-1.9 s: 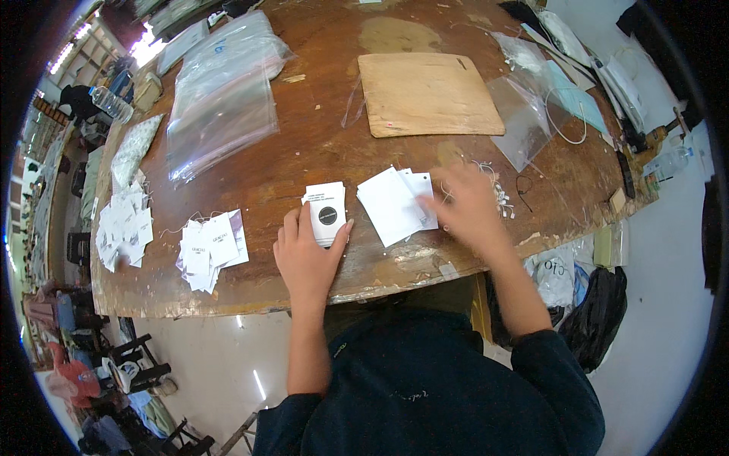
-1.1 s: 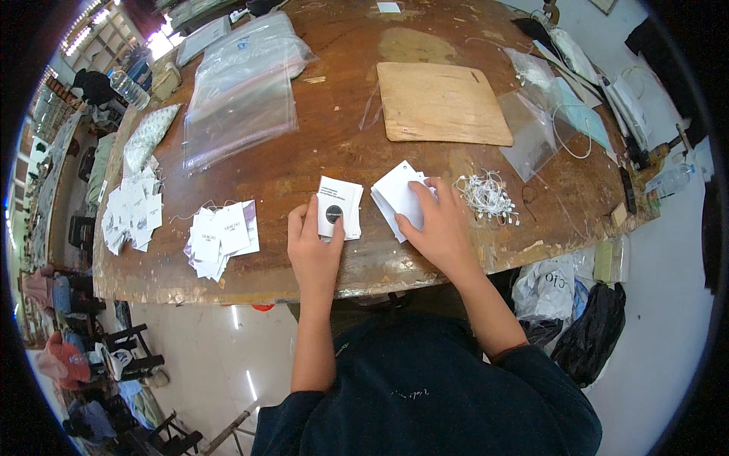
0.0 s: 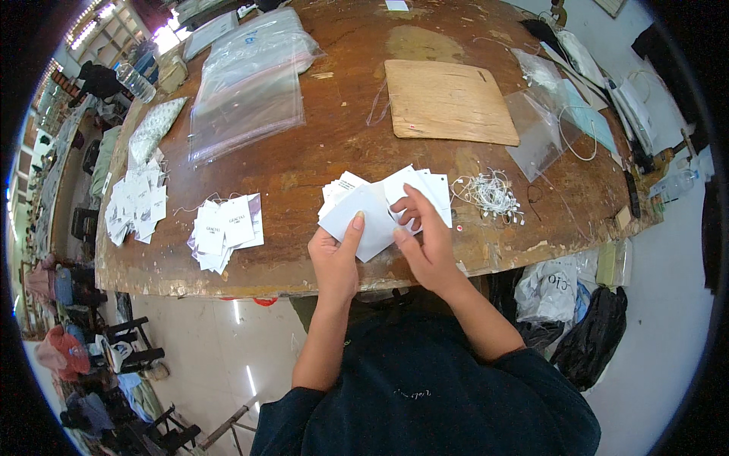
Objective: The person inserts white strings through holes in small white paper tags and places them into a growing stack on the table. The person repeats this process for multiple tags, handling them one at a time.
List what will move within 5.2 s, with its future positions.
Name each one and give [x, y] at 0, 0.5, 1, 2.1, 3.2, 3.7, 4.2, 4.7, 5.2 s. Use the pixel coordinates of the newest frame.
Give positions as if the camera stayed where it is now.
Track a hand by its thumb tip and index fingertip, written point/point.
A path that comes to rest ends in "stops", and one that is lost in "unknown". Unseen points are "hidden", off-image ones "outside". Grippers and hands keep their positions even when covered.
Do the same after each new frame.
printed white tag with black circle: hidden hidden hidden hidden hidden [331, 220] [216, 216] [219, 228] [219, 228]
white tag with purple front: [360, 222] [342, 225] [327, 234] [366, 230] [353, 238] [313, 236] [244, 215] stops
white string: hidden hidden hidden [391, 214] [367, 203] [355, 218] [303, 196] [252, 175] [252, 175]
printed white tag with black circle: hidden hidden hidden [348, 195] [348, 195] [348, 195] [348, 195] [347, 198] [318, 202]
left hand: [356, 217]/[352, 201] [336, 218]/[333, 206] [324, 227]/[320, 213] [367, 225]/[356, 204] [359, 236]/[346, 218] [341, 245]/[346, 232] [242, 230]/[235, 209] [354, 214]/[326, 194] [320, 208]/[309, 206]
right hand: [394, 233]/[403, 189] [418, 216]/[413, 199] [418, 194]/[409, 186] [390, 224]/[393, 215] [364, 210]/[371, 204] [353, 212]/[355, 197] [393, 186]/[403, 172] [360, 207]/[374, 185] [394, 208]/[409, 184]

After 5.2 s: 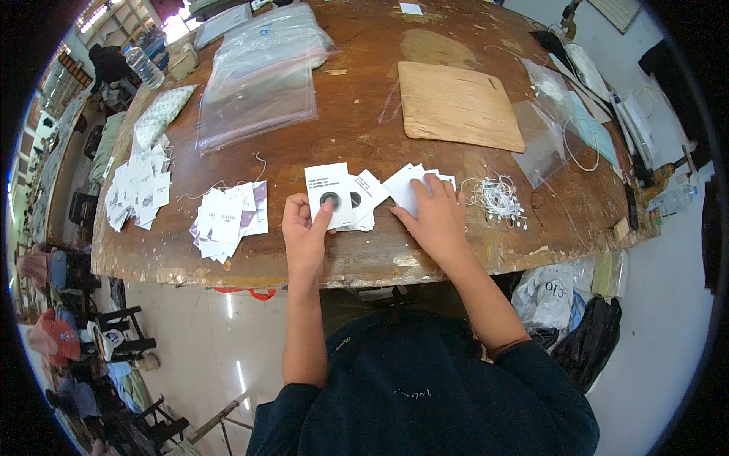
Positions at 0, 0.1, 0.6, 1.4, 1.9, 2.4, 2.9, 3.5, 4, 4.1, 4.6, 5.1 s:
printed white tag with black circle: [329, 195] [332, 196] [346, 199] hidden hidden hidden hidden hidden hidden hidden hidden hidden
white tag with purple front: [406, 188] [405, 189] [413, 188] [372, 213] [378, 214] [379, 212] [382, 209] [389, 216] [433, 234] [437, 246] [409, 223] [397, 224]
white string: hidden hidden hidden hidden hidden hidden hidden [523, 186] [474, 186] [426, 207] [470, 211] [404, 204]
left hand: [330, 202]/[318, 199] [331, 203]/[317, 199] [346, 207]/[330, 193] [340, 201]/[355, 189] [347, 204]/[364, 189] [363, 205]/[368, 190] [367, 207]/[367, 192] [357, 211]/[358, 196] [401, 233]/[408, 209] [405, 236]/[414, 214] [381, 216]/[381, 201] [381, 222]/[382, 214]
right hand: [402, 206]/[417, 184] [401, 211]/[415, 189] [417, 203]/[426, 174] [370, 239]/[371, 204] [386, 206]/[388, 197] [388, 203]/[393, 194] [397, 204]/[399, 192] [518, 181]/[519, 177] [473, 187]/[469, 183] [436, 208]/[431, 195] [493, 195]/[495, 208] [406, 206]/[404, 205]

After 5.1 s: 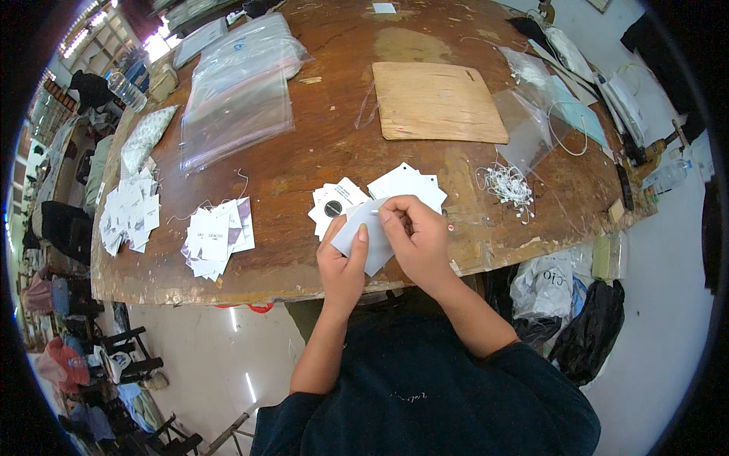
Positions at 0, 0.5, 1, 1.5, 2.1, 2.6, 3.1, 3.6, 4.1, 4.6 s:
printed white tag with black circle: hidden hidden [325, 219] [223, 219] [226, 231] stops
white tag with purple front: [363, 236] [361, 232] [297, 232] [247, 230] hidden hidden hidden hidden hidden hidden
white string: [380, 211] [373, 199] [382, 179] [253, 199] stops
printed white tag with black circle: [338, 202] [338, 202] [338, 202] [338, 203] [331, 235] [332, 221] hidden hidden hidden hidden
white tag with purple front: [407, 188] [407, 188] [407, 188] [407, 188] [407, 188] [399, 195] [357, 220] [345, 227] [349, 226] [358, 226]
left hand: [362, 229]/[363, 220] [363, 234]/[360, 221] [326, 247]/[333, 237] [258, 229]/[236, 215] [329, 237]/[326, 216] [331, 225]/[326, 210] [322, 217]/[342, 201] [346, 217]/[349, 207] stops
right hand: [384, 211]/[384, 210] [371, 210]/[372, 206] [386, 175]/[388, 179] [334, 237]/[354, 196] [351, 259]/[344, 203] [413, 207]/[425, 184] [378, 222]/[381, 212] [374, 225]/[377, 219] [374, 227]/[379, 219] [478, 188]/[479, 185]

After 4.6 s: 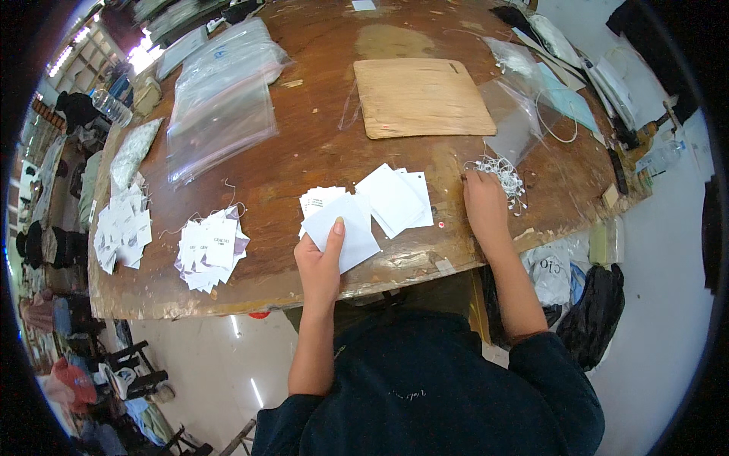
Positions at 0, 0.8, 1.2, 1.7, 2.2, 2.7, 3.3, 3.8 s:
printed white tag with black circle: hidden hidden hidden hidden hidden hidden [276, 236] [206, 258]
white tag with purple front: [343, 233] [367, 282] [358, 281] [342, 264] [344, 249] [336, 249] [254, 263] hidden
white string: [470, 172] [367, 226] [380, 220] [463, 201] [374, 217] [363, 208] [366, 176] hidden
white tag with purple front: [390, 199] [390, 199] [390, 199] [390, 199] [390, 199] [390, 199] [390, 199] [373, 198]
left hand: [339, 223]/[337, 215] [376, 260]/[370, 221] [354, 257]/[356, 238] [349, 245]/[346, 219] [350, 234]/[340, 219] [355, 243]/[347, 227] [286, 264]/[294, 250] [296, 233]/[276, 221]
right hand: [467, 182]/[468, 179] [383, 229]/[372, 224] [398, 211]/[383, 200] [494, 170]/[490, 188] [376, 220]/[376, 218] [369, 217]/[367, 216] [391, 155]/[391, 161] [382, 214]/[401, 192]

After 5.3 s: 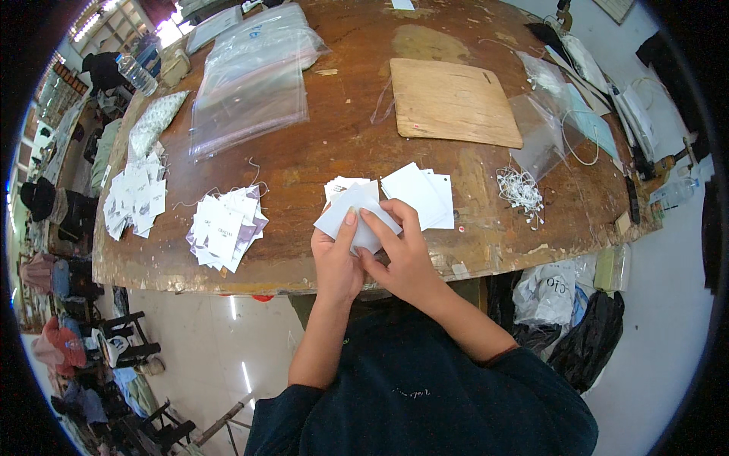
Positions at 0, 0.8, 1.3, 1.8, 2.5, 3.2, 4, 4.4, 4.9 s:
printed white tag with black circle: hidden hidden hidden hidden hidden [369, 220] [231, 213] [229, 228] [229, 228]
white tag with purple front: [354, 220] [367, 218] [370, 225] [365, 235] [386, 238] [343, 232] [245, 225] hidden hidden
white string: hidden hidden [503, 175] [522, 162] [463, 216] [394, 214] [275, 204] stops
printed white tag with black circle: hidden hidden [345, 195] [345, 195] [345, 195] [345, 195] [341, 203] [325, 225] [330, 223]
left hand: [348, 213]/[347, 196] [354, 212]/[358, 198] [352, 215]/[353, 204] [353, 223]/[349, 209] [373, 221]/[360, 202] [378, 246]/[393, 227] [269, 222]/[250, 207] [324, 224]/[323, 213] [320, 221]/[324, 207]
right hand: [362, 254]/[364, 212] [371, 251]/[373, 213] [505, 158]/[509, 160] [529, 160]/[529, 153] [463, 186]/[462, 188] [395, 215]/[394, 219] [349, 234]/[351, 193] [383, 205]/[403, 164] [403, 210]/[418, 188]

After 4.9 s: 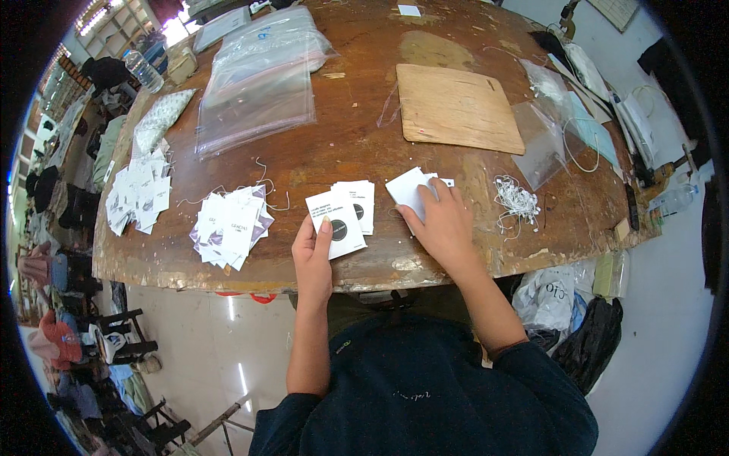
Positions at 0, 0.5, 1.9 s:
white tag with purple front: [408, 193] [411, 193] [372, 221]
left hand: [326, 222]/[330, 208] [335, 221]/[342, 208] [354, 213]/[364, 207]
right hand: [407, 213]/[422, 191] [413, 211]/[419, 191] [375, 256]/[379, 219]

